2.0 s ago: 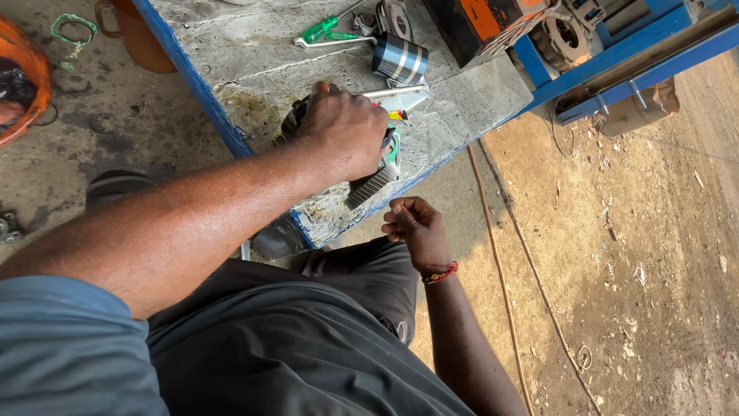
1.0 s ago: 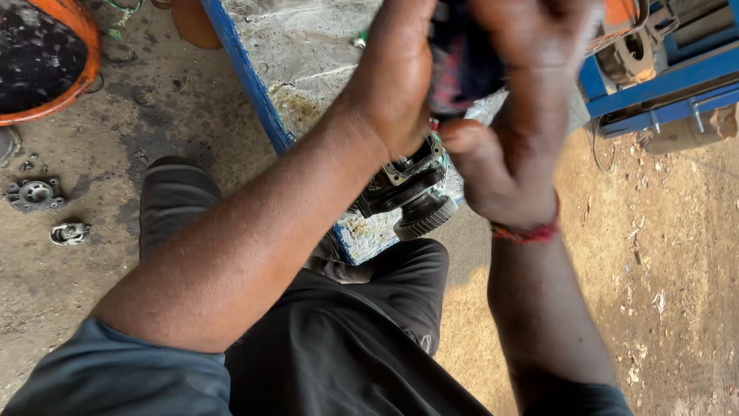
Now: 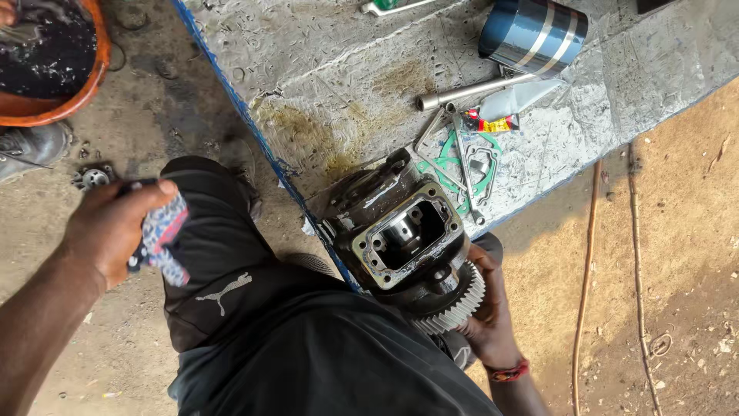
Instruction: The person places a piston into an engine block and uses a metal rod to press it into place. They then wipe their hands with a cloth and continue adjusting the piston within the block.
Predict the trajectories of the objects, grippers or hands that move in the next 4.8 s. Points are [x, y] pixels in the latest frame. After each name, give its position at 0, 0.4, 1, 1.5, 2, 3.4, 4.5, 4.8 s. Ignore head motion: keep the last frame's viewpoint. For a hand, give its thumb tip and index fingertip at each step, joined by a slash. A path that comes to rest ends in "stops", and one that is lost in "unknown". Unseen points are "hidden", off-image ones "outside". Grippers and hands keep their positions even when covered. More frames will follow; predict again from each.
patterned cloth rag: [162, 235] [190, 263] [204, 256] [221, 254] [225, 251] [222, 219] [222, 226] [227, 230]
metal connecting rod cap with bolts: outside outside outside outside outside [566, 295] [497, 309] [447, 265]
helical crankshaft gear: [450, 304] [451, 293] [423, 306] stops
left hand: [171, 184]/[175, 194] [212, 220]/[214, 235] [223, 215]/[223, 226] [235, 210]/[238, 217] [234, 206]/[236, 215] [231, 184]/[227, 183] [242, 186]/[229, 188] [242, 187]/[237, 193]
right hand: [450, 318]/[467, 252] [436, 331]/[468, 245] [511, 297]/[507, 224] outside outside [663, 98]/[596, 129] [534, 212]/[508, 188] [507, 229]/[483, 179]

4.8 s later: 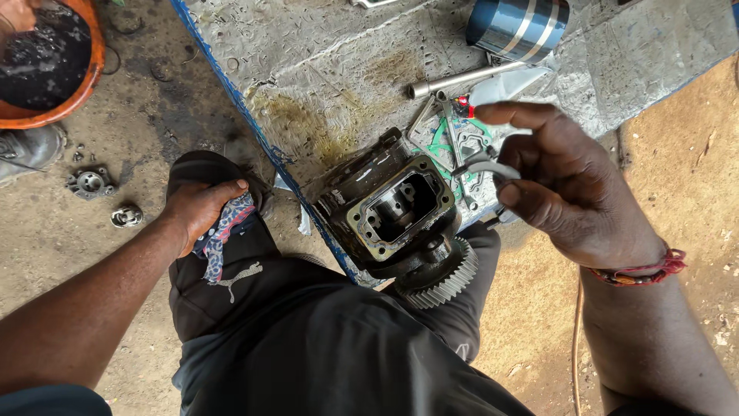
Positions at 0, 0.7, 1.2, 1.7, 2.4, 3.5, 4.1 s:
patterned cloth rag: [227, 229] [239, 226] [246, 220] [251, 231] [241, 251] [252, 251] [236, 238]
metal connecting rod cap with bolts: [490, 171] [505, 179] [487, 148] outside outside hidden [469, 2]
left hand: [243, 185]/[236, 193] [250, 185]/[253, 194] [247, 178]/[249, 184] [256, 190]/[254, 207] [251, 206]/[250, 231] [258, 209]/[254, 229] [243, 192]/[245, 214]
right hand: [512, 193]/[486, 152] [559, 141]/[495, 144] [516, 124]/[490, 96] outside outside outside [494, 5]/outside

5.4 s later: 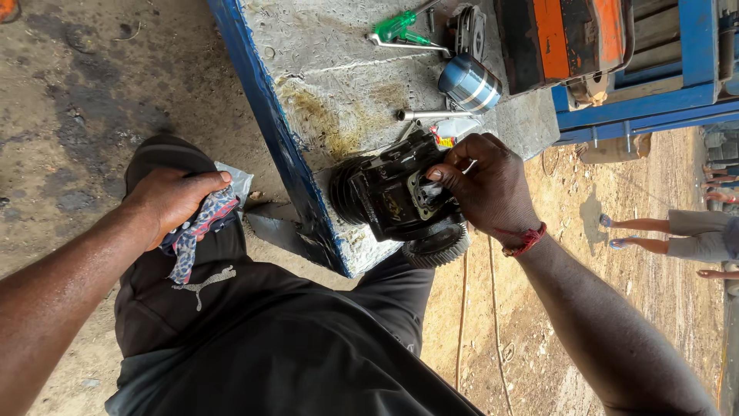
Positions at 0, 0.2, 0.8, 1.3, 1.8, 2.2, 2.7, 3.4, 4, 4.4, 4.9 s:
patterned cloth rag: [202, 225] [199, 224] [182, 227] [183, 230] [184, 229] [183, 230] [184, 225] [181, 220] stops
metal connecting rod cap with bolts: [432, 188] [429, 184] [415, 197] [412, 213] [415, 209] [415, 208] [414, 205] [416, 183] [418, 181] stops
left hand: [227, 179]/[219, 201] [225, 178]/[208, 192] [215, 181]/[189, 191] [214, 180]/[194, 195] [218, 179]/[187, 192] [218, 180]/[186, 189] [216, 175]/[192, 189] [211, 173]/[203, 197] [205, 170]/[199, 195] [209, 172]/[198, 190] [206, 171]/[190, 190]
right hand: [431, 175]/[455, 169] [452, 170]/[456, 162] [435, 198]/[433, 184] [436, 210]/[431, 197] [433, 203]/[442, 193] [436, 204]/[438, 192] [438, 201]/[429, 193] [439, 179]/[440, 172] [441, 176]/[449, 170] [433, 172]/[442, 162] [437, 168]/[444, 158]

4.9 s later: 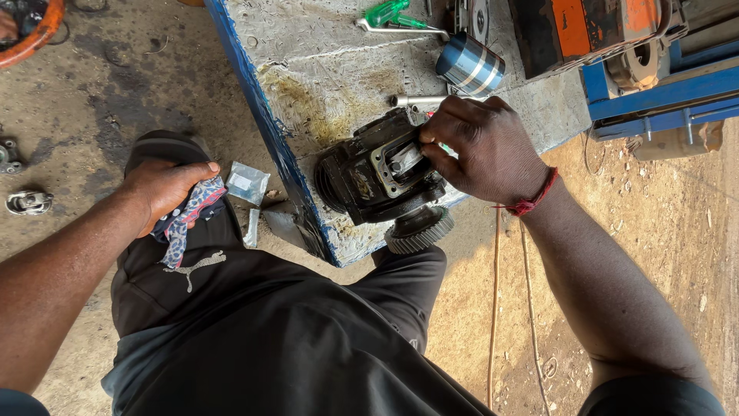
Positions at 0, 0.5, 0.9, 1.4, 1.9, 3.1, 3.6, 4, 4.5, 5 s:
metal connecting rod cap with bolts: [405, 159] [402, 160] [404, 161] [404, 158] [400, 167] [397, 174] [405, 165] stops
left hand: [216, 167]/[205, 186] [216, 167]/[207, 191] [217, 166]/[204, 183] [214, 165]/[208, 185] [217, 165]/[194, 173] [215, 170]/[192, 177] [212, 172]/[208, 193] [227, 175]/[220, 197] [221, 174]/[215, 196] [217, 170]/[205, 184]
right hand: [423, 150]/[431, 139] [418, 150]/[430, 145] [422, 154]/[431, 146] [419, 166]/[413, 142] [412, 172]/[407, 154] [399, 181]/[398, 163] [453, 224]/[487, 166] [383, 271]/[446, 220] [387, 260]/[448, 211] [398, 262]/[453, 212]

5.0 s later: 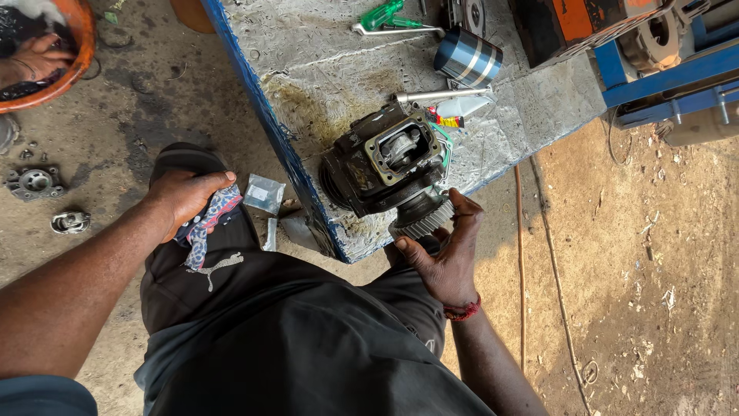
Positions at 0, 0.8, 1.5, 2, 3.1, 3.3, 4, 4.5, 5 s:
metal connecting rod cap with bolts: [398, 148] [395, 148] [390, 145] [393, 146] [388, 157] [388, 161] [384, 158] [382, 161] [381, 168]
right hand: [400, 247]/[453, 197] [411, 147]/[407, 129] [407, 148]/[407, 130] [420, 133]/[420, 122] [394, 165]/[385, 150] [396, 168]/[392, 153] [392, 163]/[395, 148] [393, 164]/[394, 152] [389, 170]/[392, 156]

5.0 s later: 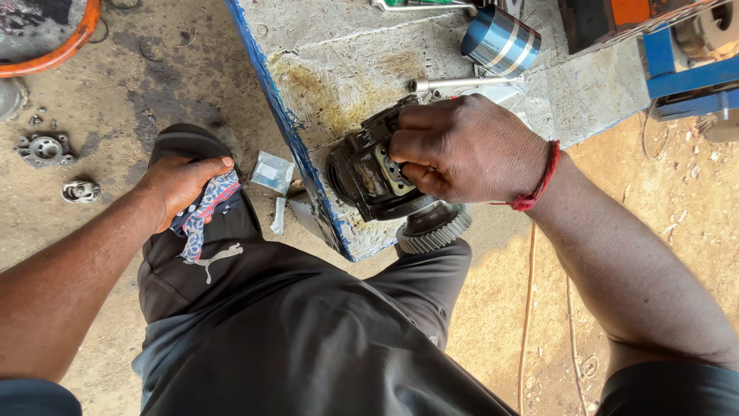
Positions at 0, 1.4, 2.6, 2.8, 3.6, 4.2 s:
metal connecting rod cap with bolts: [400, 169] [412, 160] [417, 146] [416, 146] [407, 161] [405, 161]
right hand: [408, 169]/[414, 155] [435, 160]/[440, 134] [439, 140]/[442, 125] [441, 140]/[446, 123] [411, 166]/[405, 152] [412, 165]/[407, 152]

